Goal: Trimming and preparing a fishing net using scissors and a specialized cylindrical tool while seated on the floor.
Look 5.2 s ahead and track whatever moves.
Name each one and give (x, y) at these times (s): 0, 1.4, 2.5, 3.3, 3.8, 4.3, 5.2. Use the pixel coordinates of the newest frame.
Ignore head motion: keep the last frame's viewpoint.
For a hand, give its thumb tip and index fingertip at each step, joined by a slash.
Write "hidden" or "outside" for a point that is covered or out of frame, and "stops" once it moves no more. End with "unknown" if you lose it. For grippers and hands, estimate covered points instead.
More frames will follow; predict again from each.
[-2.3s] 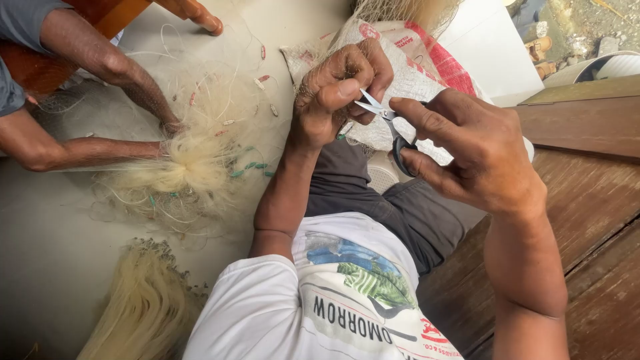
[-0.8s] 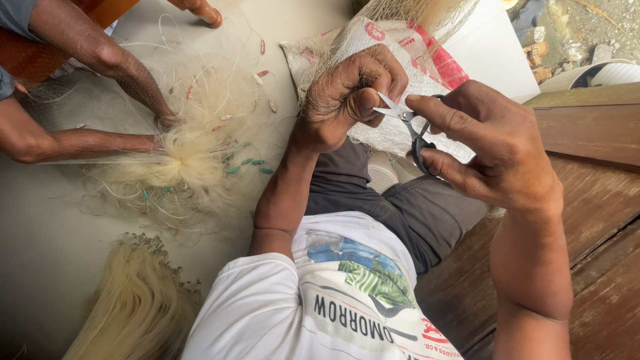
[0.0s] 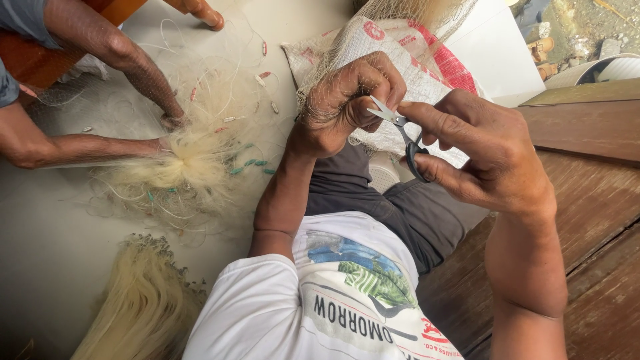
small black-handled scissors: (405, 130) (410, 159) (411, 137) (412, 136) (413, 136) (421, 144) (415, 138)
left hand: (377, 104)/(380, 111) (366, 89)/(371, 94) (392, 114)/(395, 102) (397, 118)/(398, 107) (394, 119)/(396, 108) (378, 107)/(385, 96) (405, 126)/(403, 112)
right hand: (414, 158)/(405, 113) (399, 185)/(405, 141) (398, 154)/(420, 116) (400, 149)/(425, 114) (403, 148)/(425, 115) (407, 162)/(426, 124) (403, 155)/(419, 118)

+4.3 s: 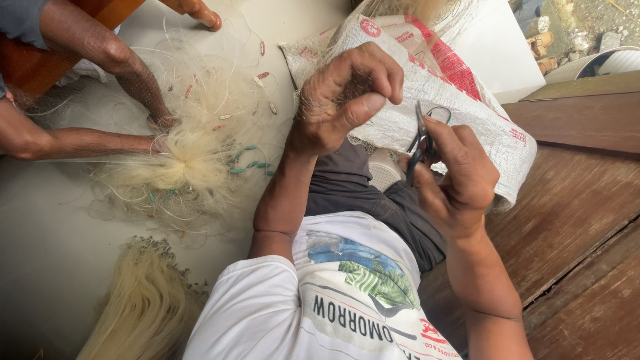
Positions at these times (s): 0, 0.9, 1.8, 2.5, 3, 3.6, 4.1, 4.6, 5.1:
small black-handled scissors: (420, 142) (414, 136) (417, 145) (424, 145) (427, 143) (450, 159) (444, 151) (426, 102) (435, 113)
fine beige fishing net: (330, 72) (332, 74) (331, 77) (331, 82) (332, 83) (334, 70) (333, 68) (344, 69) (351, 57)
left hand: (376, 105)/(382, 94) (404, 124)/(401, 110) (396, 132)/(400, 119) (399, 132)/(401, 123) (400, 132)/(403, 123) (360, 108)/(370, 95) (365, 98)/(367, 84) (377, 107)/(378, 95) (366, 96)/(371, 84)
right hand: (407, 161)/(425, 121) (402, 153)/(418, 116) (407, 156)/(428, 126) (417, 152)/(434, 126) (423, 149)/(435, 128) (438, 169)/(459, 130) (430, 171)/(445, 134) (405, 116)/(439, 82) (400, 129)/(449, 89)

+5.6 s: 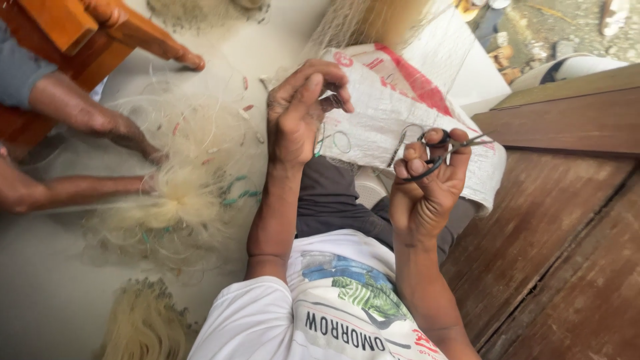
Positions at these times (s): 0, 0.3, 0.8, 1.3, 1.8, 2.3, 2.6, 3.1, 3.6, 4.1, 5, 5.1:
small black-handled scissors: (443, 153) (527, 195) (458, 181) (431, 151) (567, 147) outside (518, 145) (493, 167) (472, 176) (466, 163) (418, 141) (392, 131)
fine beige fishing net: (345, 45) (393, 20) (388, 1) (373, 1) (381, 1) (383, 14) (388, 18) (427, 4) stops
left hand: (319, 82)/(341, 76) (332, 61)/(370, 59) (334, 71)/(339, 79) (304, 78)/(307, 70) (277, 69)/(284, 59) (287, 80)/(301, 68) (302, 85)/(314, 84) (288, 117)/(289, 119) (290, 168)/(287, 166) (264, 171)/(265, 175) (341, 100)/(336, 74) (342, 99)/(336, 72)
right hand: (413, 164)/(457, 131) (490, 197)/(548, 182) (432, 183)/(480, 167) (404, 155)/(450, 135) (537, 146)/(596, 135) outside (506, 140)/(557, 121) (491, 161)/(511, 155) (461, 179)/(476, 174) (453, 166)/(470, 162) (414, 141)/(421, 131) (393, 133)/(395, 124)

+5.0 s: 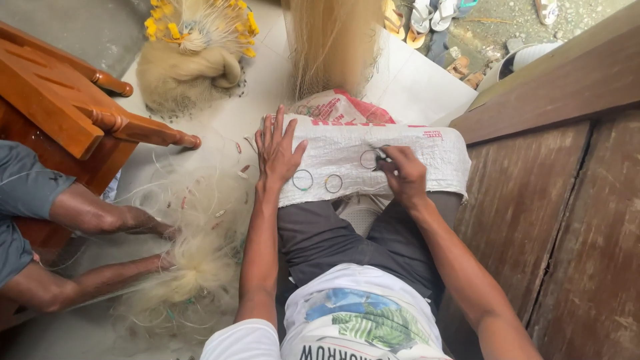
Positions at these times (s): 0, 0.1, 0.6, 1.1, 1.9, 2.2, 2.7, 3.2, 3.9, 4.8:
small black-handled scissors: (381, 157) (353, 156) (331, 163) hidden hidden hidden hidden hidden hidden hidden
thin black netting needle: (403, 156) (403, 156) (403, 156) (403, 156) (403, 156) (408, 168) (454, 175) (367, 151) (365, 160) (370, 157)
left hand: (306, 142)/(295, 122) (306, 141)/(295, 120) (301, 136)/(298, 120) (303, 135)/(300, 117) (315, 131)/(311, 113) (317, 134)/(314, 115) (312, 135)/(311, 124) (362, 167)/(364, 156) (337, 176)/(345, 163) (347, 172)/(350, 168)
right hand: (379, 158)/(379, 147) (356, 157)/(353, 150) (340, 164)/(335, 154) (403, 227)/(393, 206) (367, 221)/(370, 226) (409, 175)/(407, 163) (422, 189)/(427, 186) (345, 176)/(350, 175) (339, 171)/(344, 175) (358, 168)/(357, 166)

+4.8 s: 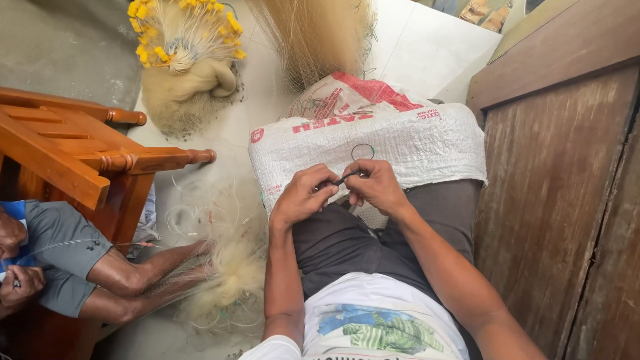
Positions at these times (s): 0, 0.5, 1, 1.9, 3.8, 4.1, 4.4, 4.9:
thin black netting needle: (340, 181) (338, 187) (330, 193) (333, 192) hidden hidden hidden (272, 186)
black cylindrical spool of line: hidden hidden hidden hidden (422, 125) (448, 132) (501, 24) (329, 154)
left hand: (335, 187)/(337, 183) (331, 194)/(333, 191) (322, 200)/(322, 198) (326, 197)/(326, 193) unknown
right hand: (347, 180)/(346, 177) (347, 187)/(337, 175) (362, 172)/(352, 170) (355, 177)/(355, 178) (414, 140)/(415, 131) (437, 143)/(436, 139) (491, 48)/(487, 40) (337, 186)/(337, 186)

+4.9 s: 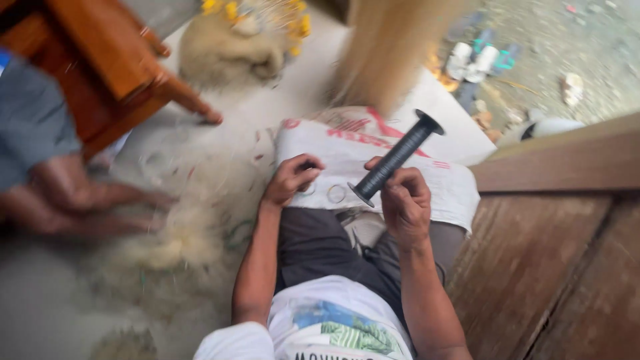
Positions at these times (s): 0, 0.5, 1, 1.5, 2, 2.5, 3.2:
thin black netting needle: (308, 166) (299, 196) (260, 195) (237, 193) (306, 187) (284, 196) (291, 221)
black cylindrical spool of line: (397, 157) (359, 188) (357, 184) (360, 174) (347, 182) (356, 174) (331, 180)
left hand: (316, 172)/(320, 167) (322, 205)/(329, 190) (292, 201)/(283, 190) (260, 205)/(253, 197) (324, 197)/(326, 189) (306, 210)/(306, 209) (310, 234)/(305, 234)
right hand: (391, 186)/(391, 186) (355, 220)/(359, 224) (357, 215)/(359, 217) (362, 201)/(364, 196) (344, 211)/(348, 209) (347, 207)/(356, 187) (341, 198)/(342, 167)

